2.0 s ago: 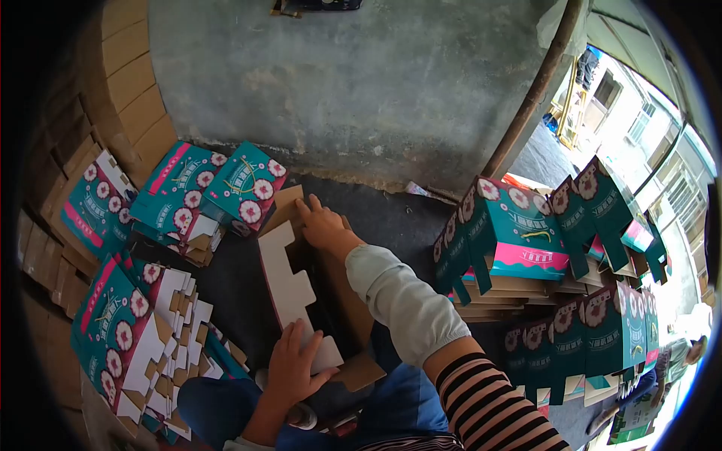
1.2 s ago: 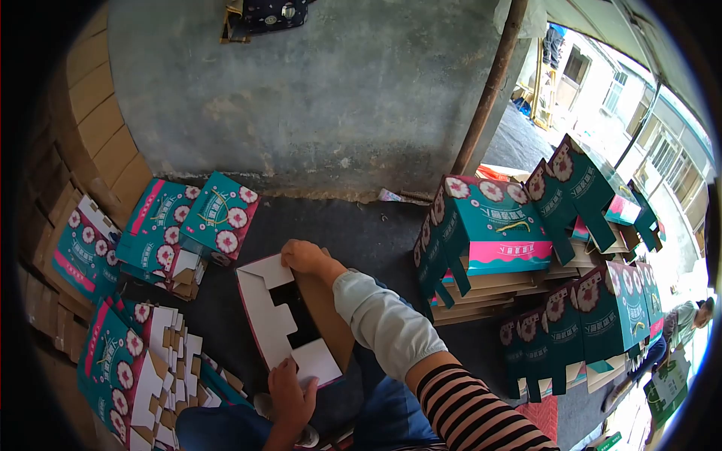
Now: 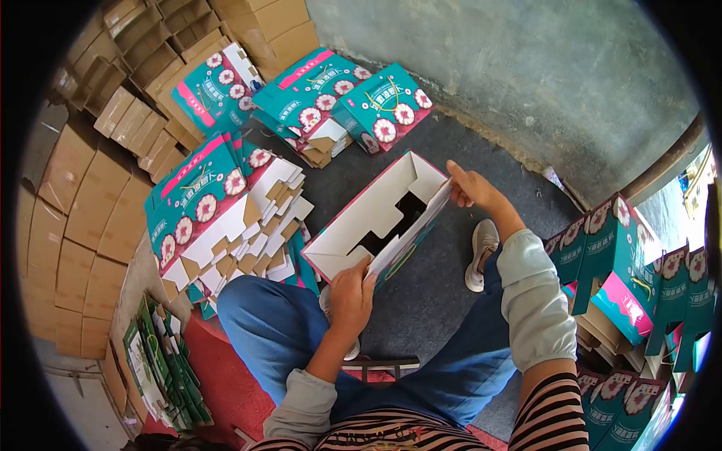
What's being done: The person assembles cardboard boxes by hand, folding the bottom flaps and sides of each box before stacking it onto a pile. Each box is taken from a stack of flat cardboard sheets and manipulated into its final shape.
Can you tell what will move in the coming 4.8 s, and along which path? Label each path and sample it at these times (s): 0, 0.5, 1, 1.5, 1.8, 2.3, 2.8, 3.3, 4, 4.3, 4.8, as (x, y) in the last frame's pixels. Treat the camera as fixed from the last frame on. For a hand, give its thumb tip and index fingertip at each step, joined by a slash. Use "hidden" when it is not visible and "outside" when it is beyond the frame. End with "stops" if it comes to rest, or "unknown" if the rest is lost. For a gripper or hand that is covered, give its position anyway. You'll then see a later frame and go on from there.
teal and pink cardboard gift box: (381, 223) (378, 233) (380, 230) (379, 228) (380, 232) (410, 257) (399, 204) (412, 249) (408, 248) (409, 251) (410, 254)
left hand: (375, 278)/(369, 265) (355, 268)/(341, 252) (374, 279)/(362, 251) (363, 275)/(346, 250) (288, 238)/(318, 242) (329, 261)/(338, 252) (305, 251)/(324, 250) (349, 274)/(339, 264) (337, 246)/(329, 250) (376, 264)/(359, 255) (343, 272)/(339, 266)
right hand: (451, 165)/(449, 192) (445, 194)/(461, 205) (415, 254)/(407, 221) (416, 241)/(414, 213) (449, 172)/(449, 180) (476, 177)/(465, 200) (494, 181)/(480, 188) (475, 228)/(471, 221) (448, 205)/(472, 193) (443, 203)/(468, 182) (457, 221)/(459, 203)

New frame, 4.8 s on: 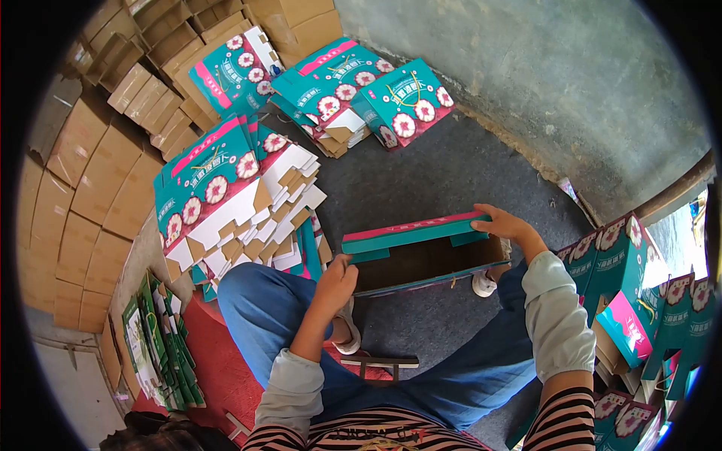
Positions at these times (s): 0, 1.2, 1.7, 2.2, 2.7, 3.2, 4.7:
teal and pink cardboard gift box: (422, 254) (421, 255) (418, 255) (422, 250) (420, 250) (422, 251) (654, 276)
left hand: (352, 266)/(349, 260) (367, 268)/(358, 258) (373, 275)/(369, 258) (373, 276)/(364, 262) (372, 276)/(364, 262) (365, 266)/(350, 256) (620, 311)/(634, 277)
right hand: (472, 224)/(475, 206) (467, 250)/(465, 217) (465, 248)/(460, 215) (487, 211)/(502, 214) (469, 267)/(475, 253) (462, 241)/(488, 219) (653, 370)/(658, 373)

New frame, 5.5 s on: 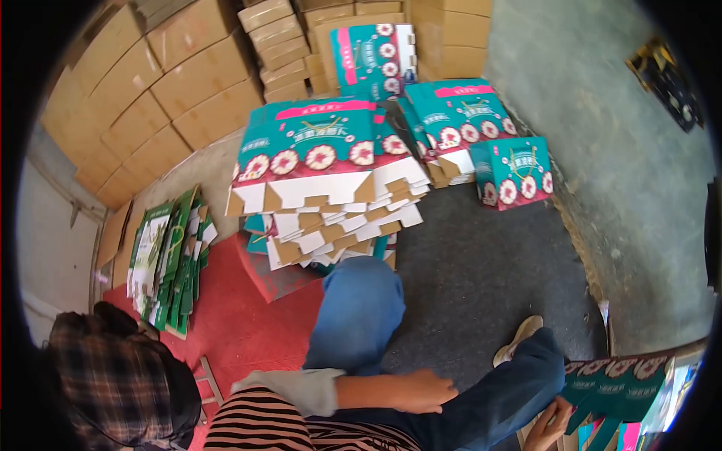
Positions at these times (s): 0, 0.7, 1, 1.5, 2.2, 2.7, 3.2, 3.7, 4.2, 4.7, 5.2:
teal and pink cardboard gift box: (307, 154) (307, 154) (304, 160) (315, 161) (518, 131) (489, 310) (506, 311) (507, 310) (504, 311) (478, 324) (480, 327)
left hand: (434, 414)/(451, 397) (283, 226)/(279, 211) (292, 204)/(294, 185) (319, 187)/(318, 185) (540, 107)/(526, 105) (470, 289)/(471, 275) (464, 345)/(496, 313) (456, 347)/(486, 329) (467, 335)/(492, 303) (474, 291)/(455, 288) (506, 276)/(499, 274)
right hand: (554, 403)/(560, 397) (504, 340)/(509, 326) (501, 341)/(503, 324) (498, 337)/(501, 320) (565, 218)/(565, 189) (536, 282)/(529, 290) (556, 271)/(551, 278) (550, 276)/(549, 280) (552, 283)/(563, 268) (555, 302)/(575, 270) (549, 335)/(549, 329)

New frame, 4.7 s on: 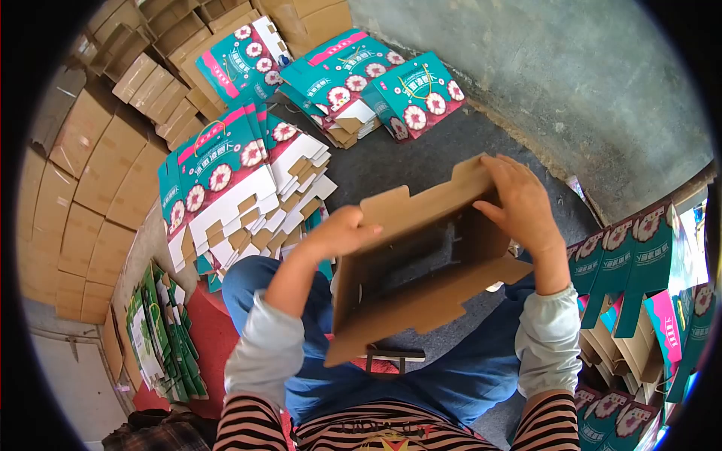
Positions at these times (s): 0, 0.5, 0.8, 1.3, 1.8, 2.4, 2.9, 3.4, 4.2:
teal and pink cardboard gift box: (420, 259) (426, 258) (438, 224) (418, 189) (429, 198) (412, 204) (412, 207) (409, 207) (416, 213)
left hand: (384, 230)/(368, 236) (412, 199)/(410, 201) (285, 125)/(295, 130) (376, 162)/(352, 167) (386, 215)/(382, 160) (403, 241)/(395, 195) (408, 246)/(398, 203) (419, 271)/(399, 233) (444, 283)/(440, 254)
right hand: (483, 201)/(486, 156) (499, 239)/(500, 232) (509, 216)/(506, 218) (464, 224)/(463, 224) (477, 219)/(483, 197) (449, 221)/(464, 185) (416, 306)/(416, 299) (423, 250)/(427, 220) (449, 169)/(457, 165)

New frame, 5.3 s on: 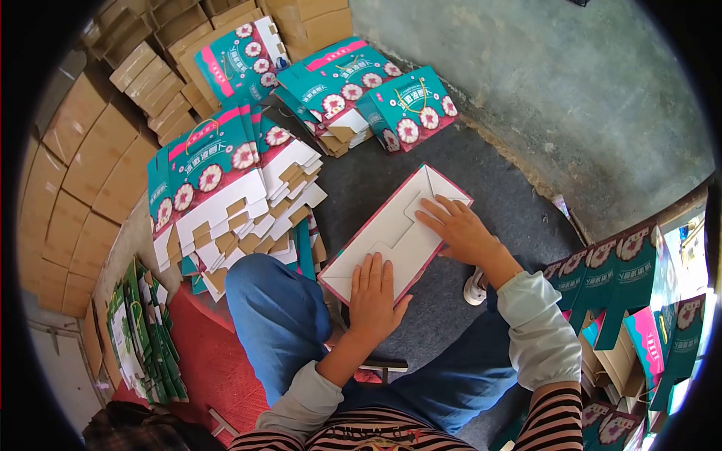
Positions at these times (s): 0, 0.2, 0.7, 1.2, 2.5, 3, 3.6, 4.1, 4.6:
teal and pink cardboard gift box: (396, 239) (394, 239) (399, 240) (395, 248) (419, 267) stops
left hand: (408, 296)/(388, 264) (405, 295)/(388, 264) (409, 304)/(397, 275) (323, 272)/(345, 285) (357, 287)/(345, 272) (344, 264)/(331, 249) (356, 283)/(340, 261) (361, 285)/(343, 264) (365, 287)/(343, 261)
right hand: (443, 253)/(421, 215) (437, 248)/(417, 218) (441, 255)/(426, 225) (452, 172)/(451, 181) (482, 222)/(476, 232) (454, 256)/(460, 239) (437, 235)/(451, 223) (424, 248)/(427, 230) (435, 245)/(435, 233)

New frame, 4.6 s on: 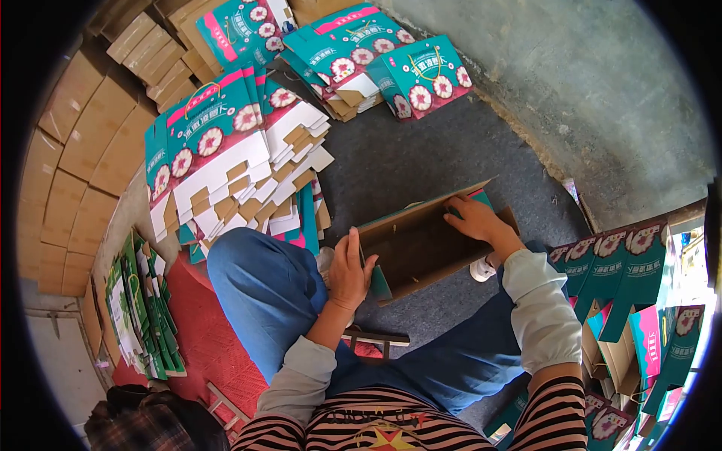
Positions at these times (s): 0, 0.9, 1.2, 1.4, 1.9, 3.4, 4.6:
left hand: (374, 257)/(352, 228) (362, 248)/(346, 227) (384, 258)/(372, 242) (391, 265)/(369, 254) (376, 266)/(365, 258) (386, 275)/(396, 255) (386, 274)/(396, 255)
right hand: (448, 216)/(448, 204) (441, 220)/(437, 202) (442, 218)/(438, 203) (454, 202)/(455, 193) (474, 185)/(486, 183) (467, 225)/(458, 196) (486, 258)/(482, 242)

